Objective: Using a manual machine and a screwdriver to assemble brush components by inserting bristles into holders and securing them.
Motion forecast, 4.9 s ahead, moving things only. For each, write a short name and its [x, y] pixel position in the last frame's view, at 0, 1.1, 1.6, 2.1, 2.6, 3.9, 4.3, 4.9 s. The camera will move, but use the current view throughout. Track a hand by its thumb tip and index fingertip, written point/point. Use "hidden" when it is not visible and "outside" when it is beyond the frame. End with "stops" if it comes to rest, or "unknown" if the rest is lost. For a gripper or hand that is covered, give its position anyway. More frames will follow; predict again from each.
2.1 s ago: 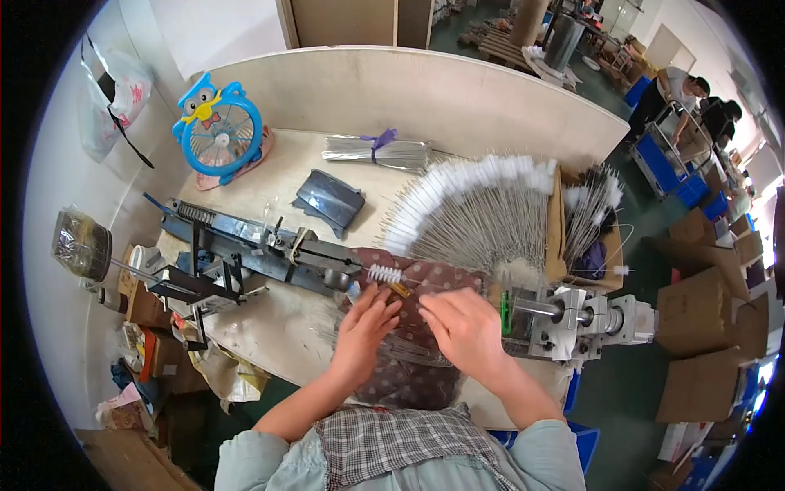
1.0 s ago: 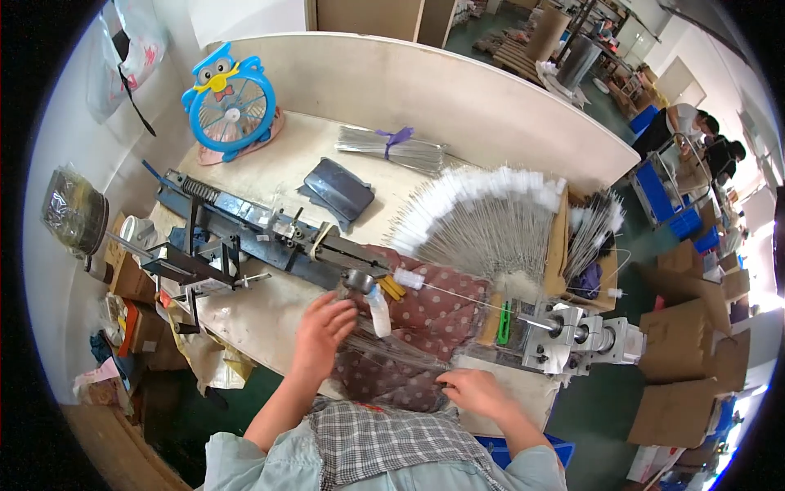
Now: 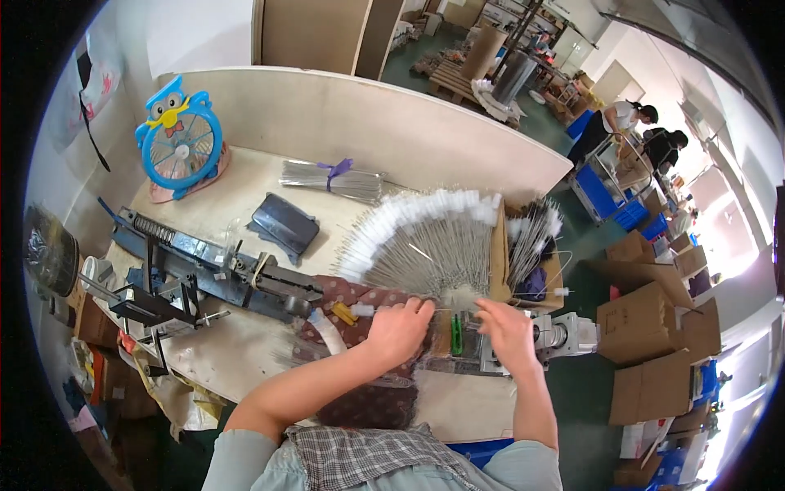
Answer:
white wrapped lever handle: [328, 333] [272, 313] [333, 333] [322, 330] stops
small yellow-handled tool: [346, 312] [346, 312] [346, 312] [337, 319] [349, 328] [355, 285] [356, 305] [352, 301]
wire brush with white bristles: hidden [335, 295] [341, 295] [357, 301] [357, 301] [357, 301] [357, 301] [343, 295]
left hand: [420, 325]/[421, 318] [264, 300]/[300, 316] [333, 322]/[334, 331] [306, 330]/[297, 322] [206, 320]/[216, 325] [341, 303]/[348, 305] [334, 301]/[355, 311] [332, 303]/[341, 302]
right hand: [486, 316]/[482, 302] [334, 298]/[336, 296] [349, 301]/[348, 292] [348, 327]/[351, 323] [356, 334]/[359, 324] [367, 296]/[368, 288] [362, 298]/[360, 294] [353, 309]/[353, 291]

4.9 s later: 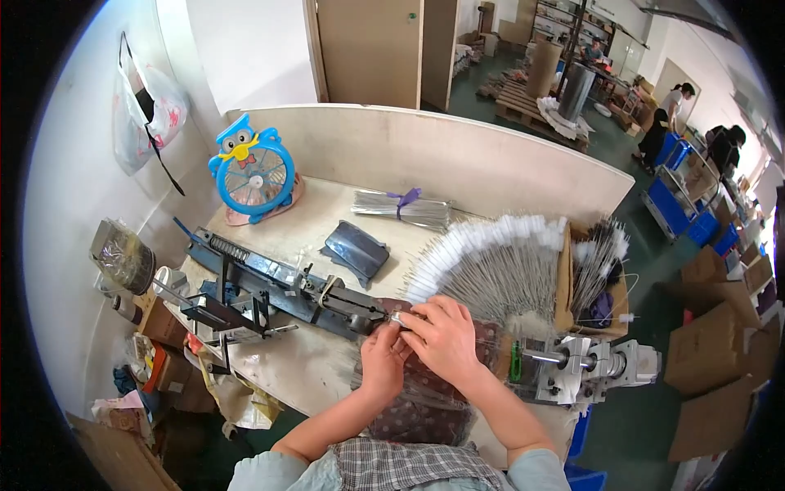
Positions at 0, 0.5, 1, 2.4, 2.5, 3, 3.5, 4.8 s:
wire brush with white bristles: [399, 318] [398, 319] [407, 323] [414, 327] [416, 330] [434, 330] stops
left hand: [389, 324]/[398, 324] [399, 326]/[402, 324] [395, 326]/[399, 325] [378, 323]/[396, 322] [370, 323]/[396, 322] [376, 355]/[381, 341] [191, 348]/[201, 350] [403, 386]/[415, 396]
right hand: [408, 331]/[408, 314] [416, 336]/[413, 320] [414, 334]/[413, 314] [427, 336]/[429, 323] [429, 340]/[431, 328] [446, 385]/[446, 374] [464, 392]/[465, 390] [545, 405]/[539, 399]

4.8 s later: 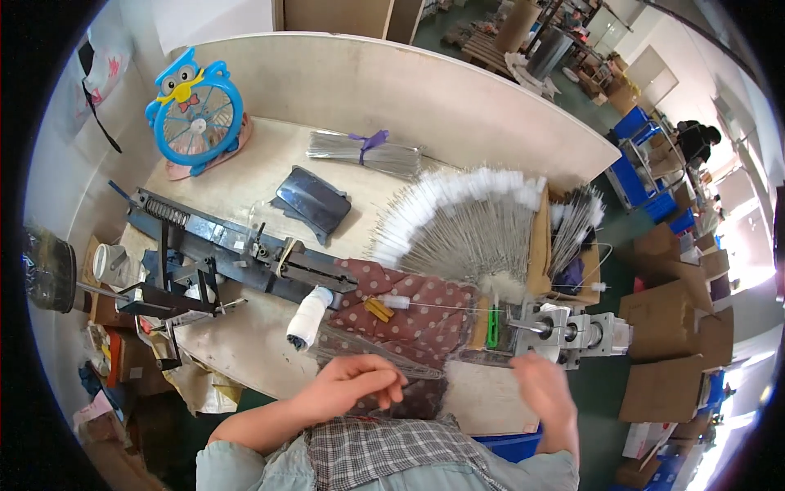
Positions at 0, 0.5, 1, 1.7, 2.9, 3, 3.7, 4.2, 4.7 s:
white wrapped lever handle: [308, 318] [308, 318] [308, 318] [310, 319] [351, 325] stops
small yellow-handled tool: [380, 307] [380, 307] [380, 307] [380, 307] [389, 323] [380, 324] [427, 304] [399, 279] [389, 296]
wire brush with white bristles: hidden hidden [447, 280] [358, 286] [389, 293] stops
small tuft of white bristles: hidden hidden hidden hidden hidden hidden [412, 300] [374, 287] [374, 292]
left hand: [386, 369]/[399, 378] [455, 303]/[456, 302] [447, 262]/[451, 253] [304, 299]/[343, 320] [242, 309]/[250, 311] [224, 309]/[234, 313] [403, 307]/[411, 309] [369, 295]/[377, 297] [351, 286]/[384, 296]
right hand: [524, 374]/[517, 368] [521, 305]/[520, 298] [483, 310]/[483, 303] [364, 292]/[366, 290] [387, 331]/[396, 322] [384, 334]/[392, 322] [441, 312]/[442, 297] [412, 291]/[414, 280] [390, 295]/[393, 285]

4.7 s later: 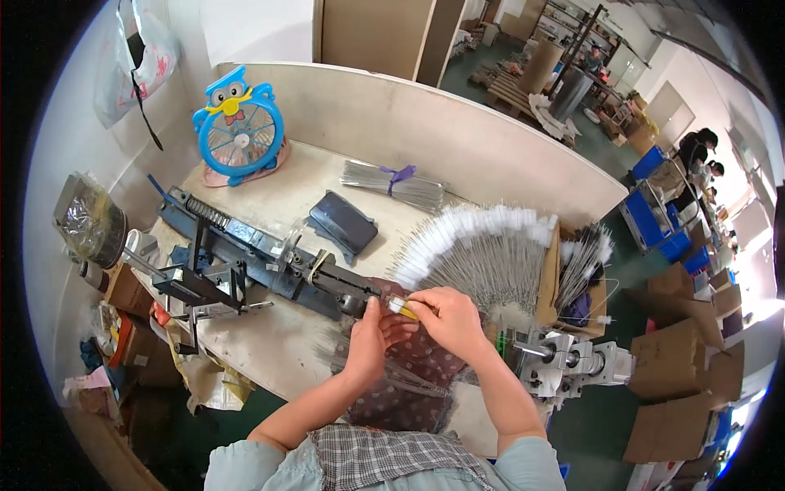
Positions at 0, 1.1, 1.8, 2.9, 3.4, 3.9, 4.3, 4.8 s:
white wrapped lever handle: [376, 333] [376, 333] [376, 333] [376, 333] [376, 333] [376, 333] [376, 333] [344, 319]
wire brush with white bristles: [400, 304] [394, 303] [404, 306] [415, 316] [443, 317] stops
small tuft of white bristles: [396, 304] [392, 303] [402, 306] [417, 310] stops
left hand: [375, 299]/[404, 312] [392, 308]/[397, 304] [394, 310]/[398, 306] [364, 305]/[390, 306] [363, 339]/[365, 324] [160, 322]/[171, 324] [256, 338]/[266, 335] [338, 303]/[369, 326]
right hand: [410, 310]/[413, 302] [411, 321]/[409, 305] [414, 320]/[419, 304] [429, 330]/[431, 320] [434, 387]/[439, 376] [420, 383]/[426, 379] [450, 375]/[450, 371] [454, 384]/[449, 373]

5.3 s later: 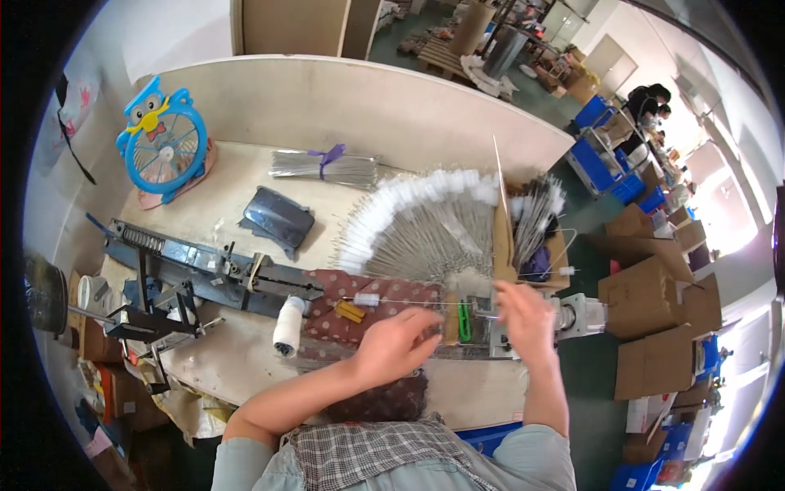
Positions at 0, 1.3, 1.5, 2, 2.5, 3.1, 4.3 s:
white wrapped lever handle: [288, 327] [336, 334] [332, 333] [319, 327] [323, 333] stops
wire brush with white bristles: [503, 203] [322, 292] [327, 292] [365, 300] stops
fanned pile of white brushes: [423, 225] [423, 225] [423, 225] [427, 217] [453, 204] [447, 202] [437, 213]
left hand: [434, 336]/[434, 325] [321, 321]/[329, 332] [333, 329]/[320, 342] [339, 335]/[331, 335] [276, 367]/[268, 354] [271, 370]/[266, 360] [242, 347]/[248, 351]
right hand: [510, 303]/[501, 284] [330, 297]/[335, 293] [333, 294]/[336, 290] [359, 272]/[352, 269] [408, 218]/[394, 204] [410, 243]/[394, 212] [359, 330]/[359, 317]

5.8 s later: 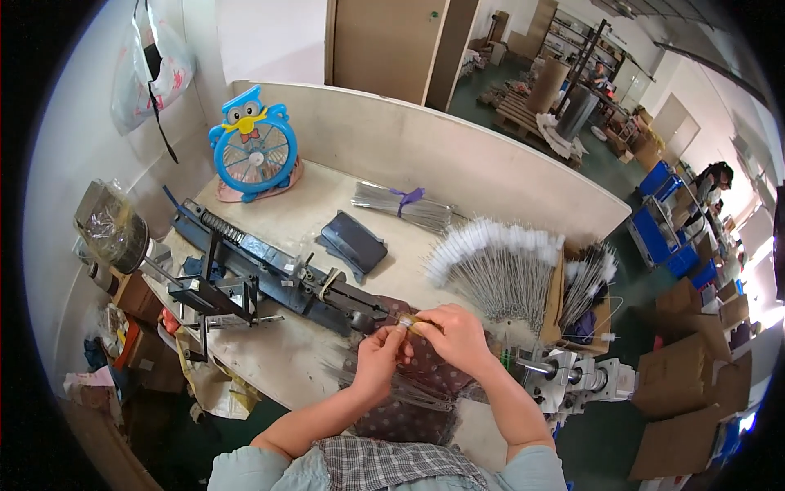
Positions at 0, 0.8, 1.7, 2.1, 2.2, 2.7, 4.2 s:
small yellow-handled tool: [420, 322] hidden hidden hidden hidden hidden [407, 335]
wire brush with white bristles: [410, 319] [404, 322] [405, 324] [406, 323] [407, 321] [407, 323] [427, 331]
left hand: [399, 328]/[408, 334] [397, 326]/[404, 324] [384, 324]/[400, 323] [400, 328]/[402, 326] [401, 328]/[403, 326] [401, 327]/[403, 326] [372, 356]/[370, 338]
right hand: [420, 324]/[419, 319] [414, 334]/[413, 320] [406, 333]/[409, 311] [418, 338]/[418, 320] [418, 338]/[418, 320] [417, 337]/[419, 321] [444, 390]/[447, 384]

